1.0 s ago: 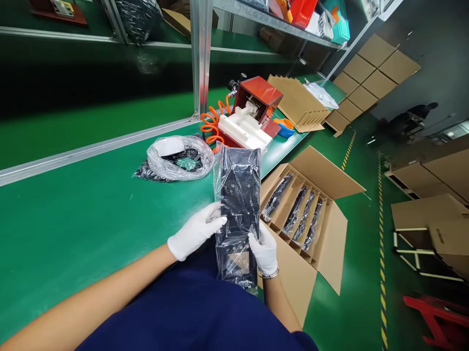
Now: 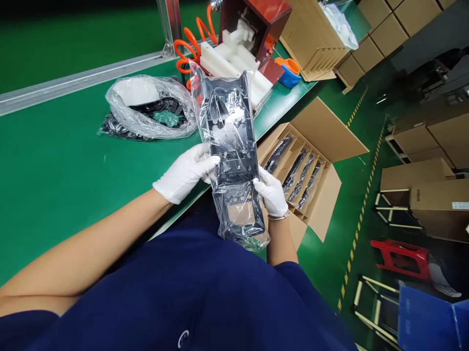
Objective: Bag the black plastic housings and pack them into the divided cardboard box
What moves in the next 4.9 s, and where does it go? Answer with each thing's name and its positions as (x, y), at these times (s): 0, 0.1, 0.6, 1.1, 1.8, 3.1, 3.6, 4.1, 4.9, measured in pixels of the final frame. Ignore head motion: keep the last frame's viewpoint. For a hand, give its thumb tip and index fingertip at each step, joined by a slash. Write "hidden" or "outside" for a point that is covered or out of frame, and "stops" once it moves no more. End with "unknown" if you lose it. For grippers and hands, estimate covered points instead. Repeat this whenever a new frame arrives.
bagged black plastic housing: (232, 156) (233, 156) (291, 178) (291, 169) (287, 165) stops
bagged black plastic housing: (294, 171) (294, 171) (294, 171) (294, 171) (294, 173) (233, 171) (227, 155) (237, 154) (299, 176)
left hand: (223, 157)/(221, 154) (224, 157)/(221, 154) (245, 180)/(242, 162) (228, 201)/(233, 196) (228, 201)/(232, 196) (220, 174)/(216, 147) (220, 161)/(215, 135) (233, 160)/(228, 137) (227, 201)/(232, 196)
right hand: (253, 180)/(247, 161) (254, 179)/(247, 161) (292, 179)/(299, 165) (292, 170)/(298, 159) (295, 180)/(295, 175) (244, 190)/(246, 173) (251, 182)/(246, 163) (254, 182)/(250, 162) (301, 176)/(304, 168)

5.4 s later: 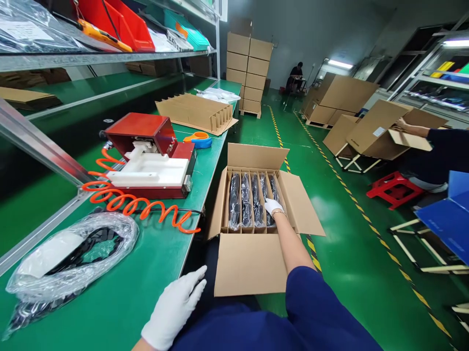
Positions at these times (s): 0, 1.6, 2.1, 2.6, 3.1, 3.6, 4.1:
bagged black plastic housing: (267, 198) (171, 261) (151, 256) (150, 249) (268, 200) (270, 200) (264, 199)
left hand: (203, 282)/(207, 270) (152, 285)/(159, 259) (136, 279)/(146, 251) (140, 265)/(147, 239) (198, 277)/(201, 263) (200, 277)/(204, 267) (200, 277)/(203, 266)
right hand: (262, 203)/(264, 201) (205, 260)/(196, 241) (190, 267)/(185, 239) (190, 257)/(183, 232) (273, 199)/(275, 188) (268, 197)/(271, 189) unknown

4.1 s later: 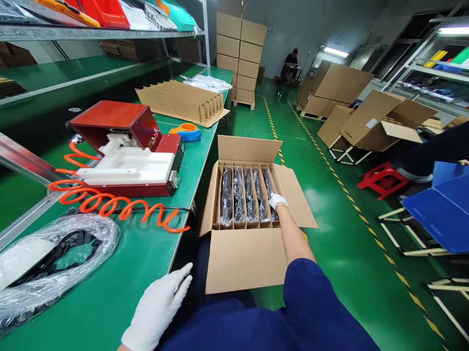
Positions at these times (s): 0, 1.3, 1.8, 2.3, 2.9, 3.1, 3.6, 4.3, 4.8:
bagged black plastic housing: hidden (152, 262) (144, 266) (143, 269) (98, 285) (77, 294) (82, 298) (275, 193) (276, 195)

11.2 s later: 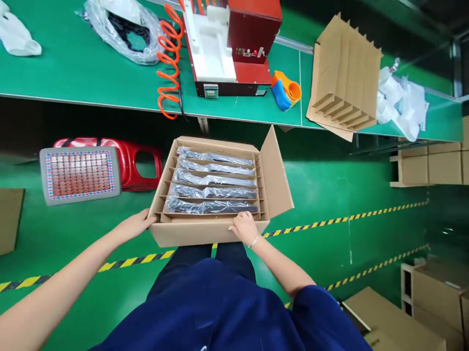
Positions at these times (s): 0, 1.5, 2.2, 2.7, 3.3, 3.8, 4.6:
divided cardboard box: (214, 190) (220, 180) stops
left hand: (156, 215)/(158, 210) (238, 164)/(239, 167) (236, 167)/(237, 165) (238, 165)/(239, 162) (237, 173)/(242, 162) (238, 181)/(245, 169) (236, 194)/(246, 182)

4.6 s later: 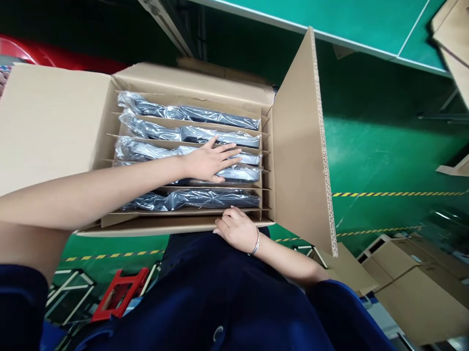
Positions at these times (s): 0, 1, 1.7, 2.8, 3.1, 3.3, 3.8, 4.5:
left hand: (224, 181)/(243, 162) (222, 197)/(245, 180) (220, 129)/(229, 123) (236, 123)/(244, 119) (234, 136)/(241, 131) (230, 147)/(236, 140) (229, 144)/(228, 142) (225, 168)/(238, 159)
right hand: (211, 230)/(218, 225) (211, 231)/(217, 223) (229, 230)/(228, 208) (228, 232)/(227, 211) stops

